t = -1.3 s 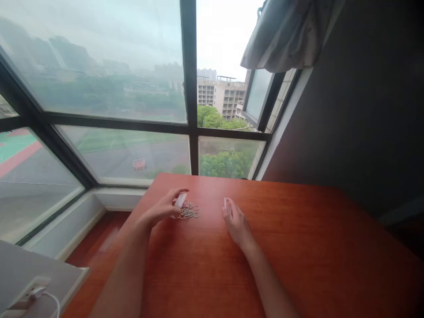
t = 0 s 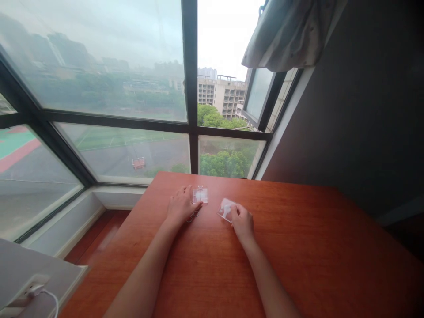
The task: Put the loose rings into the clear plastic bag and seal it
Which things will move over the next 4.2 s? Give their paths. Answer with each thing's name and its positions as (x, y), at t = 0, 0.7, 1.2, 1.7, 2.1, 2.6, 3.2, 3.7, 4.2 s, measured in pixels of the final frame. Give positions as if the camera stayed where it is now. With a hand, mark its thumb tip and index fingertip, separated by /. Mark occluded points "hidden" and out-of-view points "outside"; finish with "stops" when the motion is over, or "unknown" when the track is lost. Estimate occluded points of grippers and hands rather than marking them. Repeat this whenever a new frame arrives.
clear plastic lid: (227, 209) (217, 201) stops
left hand: (198, 202)/(192, 189) (184, 211)/(187, 210) (187, 201)/(193, 198) (225, 219)/(229, 219) (229, 223)/(234, 219) stops
right hand: (233, 205)/(230, 214) (223, 213)/(220, 207) (230, 212)/(227, 205) (230, 215)/(223, 216) (233, 217)/(228, 219) stops

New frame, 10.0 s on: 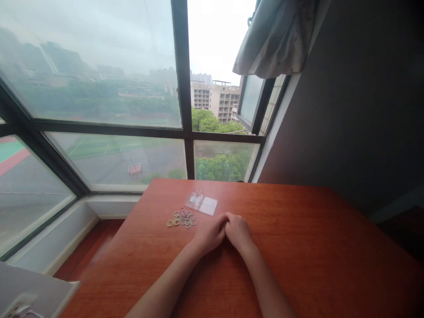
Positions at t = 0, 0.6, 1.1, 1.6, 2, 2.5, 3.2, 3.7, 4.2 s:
clear plastic box: (195, 201) (195, 201) (195, 201) (195, 201) (195, 201) (210, 206) (213, 212) stops
clear plastic lid: (209, 206) (209, 206) (209, 206) (209, 206) (209, 206) (223, 213) (229, 214) stops
pile of small colored rings: (182, 219) (182, 219) (182, 219) (182, 219) (182, 219) (204, 229) (214, 236) stops
left hand: (225, 227)/(229, 224) (225, 227)/(229, 225) (225, 227)/(229, 224) (219, 224)/(223, 224) (183, 199)/(184, 197) (209, 211)/(211, 204) (201, 221)/(201, 222) (212, 229)/(215, 232) (204, 218)/(208, 216)
right hand: (229, 222)/(224, 222) (229, 222)/(224, 222) (229, 222)/(224, 222) (229, 222)/(224, 224) (226, 218)/(220, 216) (230, 213)/(229, 206) (237, 217)/(232, 206) (235, 217)/(230, 206) (226, 228)/(226, 231)

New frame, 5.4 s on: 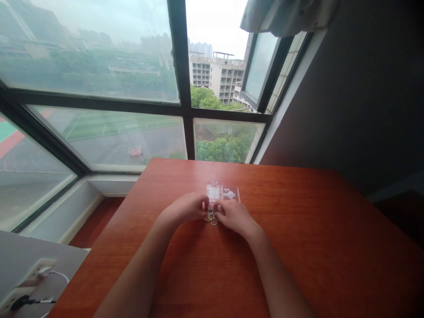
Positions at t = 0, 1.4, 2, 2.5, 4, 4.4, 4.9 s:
left hand: (204, 215)/(206, 214) (214, 203)/(215, 205) (215, 197)/(215, 201) (206, 186)/(206, 186) (207, 188)/(210, 188) stops
right hand: (218, 213)/(215, 211) (222, 201)/(219, 203) (222, 196)/(220, 198) (221, 205)/(218, 206) (217, 212)/(216, 212) stops

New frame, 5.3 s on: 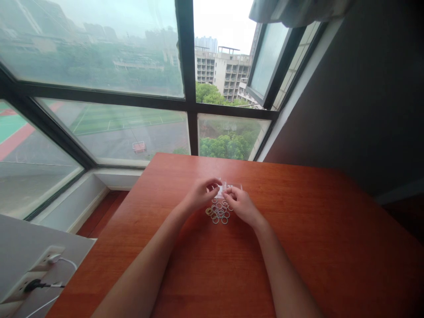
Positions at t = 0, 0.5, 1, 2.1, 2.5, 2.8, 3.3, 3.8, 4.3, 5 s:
left hand: (218, 189)/(221, 187) (222, 191)/(222, 192) (211, 181)/(211, 182) (210, 181)/(212, 181) (211, 182)/(213, 182) (212, 183)/(215, 183) (223, 191)/(224, 190) (223, 193)/(224, 195) (210, 179)/(210, 180) (209, 180)/(210, 181)
right hand: (224, 195)/(224, 197) (228, 190)/(227, 191) (232, 194)/(230, 195) (226, 214)/(220, 214) (225, 216)/(221, 218) (225, 203)/(222, 204) (229, 193)/(228, 193) (229, 193)/(227, 192) (229, 194)/(226, 194) (217, 209)/(215, 206)

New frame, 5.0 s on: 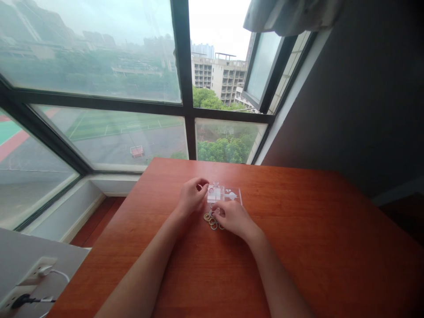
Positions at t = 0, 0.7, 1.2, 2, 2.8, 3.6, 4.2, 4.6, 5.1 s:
left hand: (207, 185)/(209, 186) (209, 186)/(211, 187) (224, 196)/(224, 199) (209, 184)/(209, 184) (208, 185)/(210, 184) (216, 193)/(219, 192) (215, 193)/(217, 194) (212, 187)/(212, 187) (213, 187)/(214, 185)
right hand: (216, 214)/(213, 212) (219, 209)/(218, 210) (227, 196)/(227, 196) (229, 197)/(228, 197) (227, 210)/(224, 209) (227, 200)/(224, 200) (231, 196)/(228, 195) (231, 199)/(228, 199) (228, 211)/(225, 211)

